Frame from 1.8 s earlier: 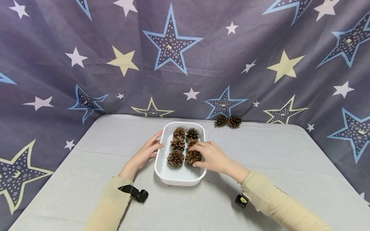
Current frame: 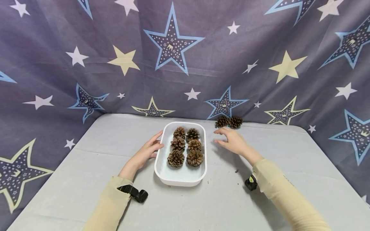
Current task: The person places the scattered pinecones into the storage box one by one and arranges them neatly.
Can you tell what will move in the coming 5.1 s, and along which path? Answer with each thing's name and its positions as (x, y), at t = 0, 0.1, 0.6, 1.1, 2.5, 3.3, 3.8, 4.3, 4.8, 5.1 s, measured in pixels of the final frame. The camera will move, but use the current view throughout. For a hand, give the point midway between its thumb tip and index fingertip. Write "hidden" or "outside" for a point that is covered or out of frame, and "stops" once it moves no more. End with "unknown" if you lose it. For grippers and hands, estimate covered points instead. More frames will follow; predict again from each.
dark brown pinecone: (235, 122) (235, 122) (235, 122) (231, 124) (235, 124) (232, 126) (230, 130) (224, 134) (218, 136) (212, 139)
right hand: (210, 136) (212, 135) (217, 129) (223, 124) (231, 122) (227, 124) (224, 128) (219, 131) (213, 133) (206, 137)

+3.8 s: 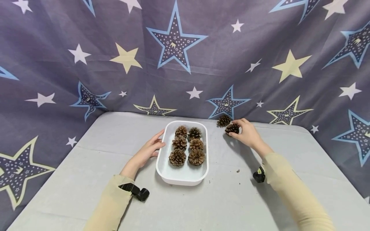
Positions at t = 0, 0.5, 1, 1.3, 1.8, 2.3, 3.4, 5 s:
dark brown pinecone: (232, 129) (226, 133) (220, 135) (214, 138) (201, 147) (191, 161) (178, 169) (182, 172)
right hand: (226, 127) (221, 130) (215, 133) (209, 136) (196, 146) (182, 160) (171, 168) (188, 144)

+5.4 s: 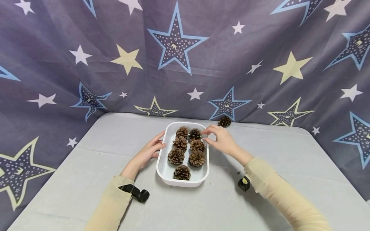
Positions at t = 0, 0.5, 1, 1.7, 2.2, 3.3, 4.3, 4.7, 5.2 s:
dark brown pinecone: (225, 121) (225, 121) (221, 126) (221, 125) (223, 124) (228, 122) (225, 128) (223, 132) (221, 138)
right hand: (199, 136) (207, 128) (213, 126) (215, 124) (217, 123) (222, 122) (217, 125) (215, 129) (213, 135)

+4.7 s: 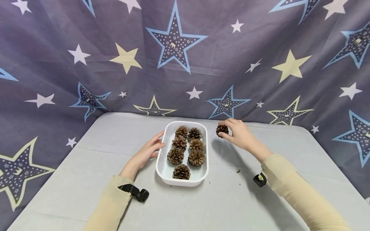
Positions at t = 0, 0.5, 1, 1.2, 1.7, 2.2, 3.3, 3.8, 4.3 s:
dark brown pinecone: (222, 131) (221, 137) (217, 145) (214, 147) (205, 156) (197, 162) (195, 171) (196, 171) hidden
right hand: (215, 128) (212, 134) (209, 141) (206, 144) (197, 151) (190, 158) (188, 169) (188, 169) unknown

